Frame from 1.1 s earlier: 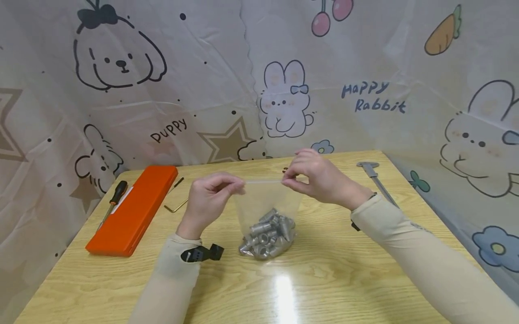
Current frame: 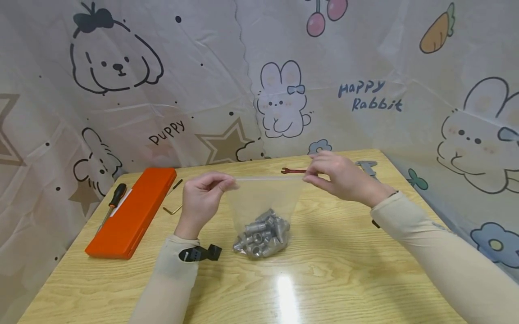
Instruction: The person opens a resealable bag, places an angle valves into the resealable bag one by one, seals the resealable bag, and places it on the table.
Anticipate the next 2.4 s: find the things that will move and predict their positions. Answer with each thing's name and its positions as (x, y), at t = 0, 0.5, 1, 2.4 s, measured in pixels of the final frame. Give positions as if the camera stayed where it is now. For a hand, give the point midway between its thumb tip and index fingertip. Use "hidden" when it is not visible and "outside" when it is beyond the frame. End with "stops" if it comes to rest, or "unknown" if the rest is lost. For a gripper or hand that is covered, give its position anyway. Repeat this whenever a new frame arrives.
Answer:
clear resealable bag of metal angle valves: (264, 218) (286, 212) (284, 214) (280, 207)
left hand: (234, 181) (243, 185) (249, 177) (254, 182)
right hand: (305, 180) (319, 173) (315, 167) (293, 176)

